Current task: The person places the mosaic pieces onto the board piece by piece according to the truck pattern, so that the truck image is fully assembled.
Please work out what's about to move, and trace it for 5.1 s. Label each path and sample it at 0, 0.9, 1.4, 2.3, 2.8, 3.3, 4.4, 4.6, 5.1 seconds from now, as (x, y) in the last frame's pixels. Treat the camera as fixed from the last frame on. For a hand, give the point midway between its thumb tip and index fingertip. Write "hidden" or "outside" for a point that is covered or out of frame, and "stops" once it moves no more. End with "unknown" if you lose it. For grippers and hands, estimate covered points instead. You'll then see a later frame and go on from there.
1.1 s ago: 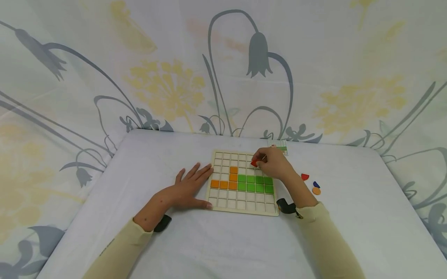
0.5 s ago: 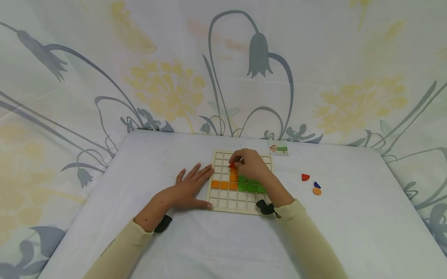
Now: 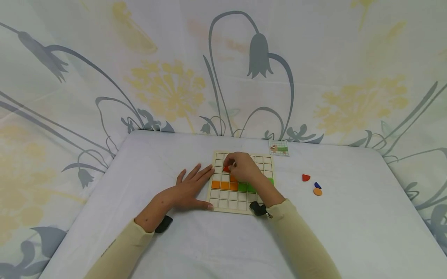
red quarter-circle mosaic piece: (306, 177) (306, 177) (306, 177) (307, 175) (304, 175) (281, 171) (220, 175) stops
right hand: (229, 167) (229, 167) (256, 168) (303, 176) (300, 177) (277, 173) (223, 173) stops

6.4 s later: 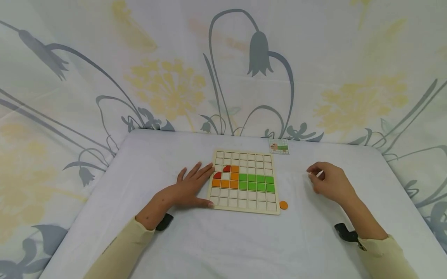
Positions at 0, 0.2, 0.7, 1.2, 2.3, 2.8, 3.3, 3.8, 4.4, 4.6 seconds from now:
blue semicircle mosaic piece: (318, 183) (318, 183) (316, 183) (315, 183) (282, 177) (261, 171) (242, 172) (227, 174) stops
right hand: (308, 174) (316, 177) (317, 183) (318, 183) (284, 175) (263, 170) (243, 171) (230, 172) (226, 175) (226, 175)

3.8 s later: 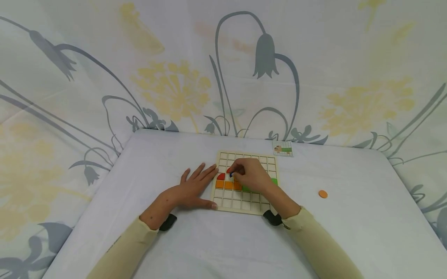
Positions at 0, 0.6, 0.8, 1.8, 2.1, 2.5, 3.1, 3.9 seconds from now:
light orange round mosaic piece: (323, 194) (323, 194) (323, 194) (323, 194) (323, 194) (323, 194) (323, 193) (283, 195)
right hand: (234, 174) (230, 176) (230, 176) (261, 174) (295, 178) (321, 189) (321, 192) (284, 194)

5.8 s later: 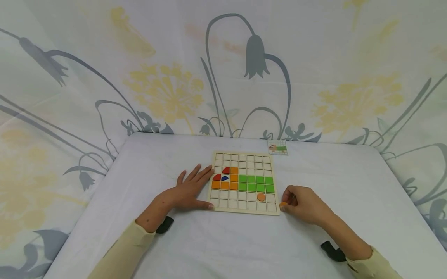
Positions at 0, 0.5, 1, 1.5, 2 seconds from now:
orange round mosaic piece: (284, 205) (274, 202) (254, 195) (236, 190) (225, 192)
right hand: (283, 205) (274, 201) (255, 194) (236, 189) (228, 189)

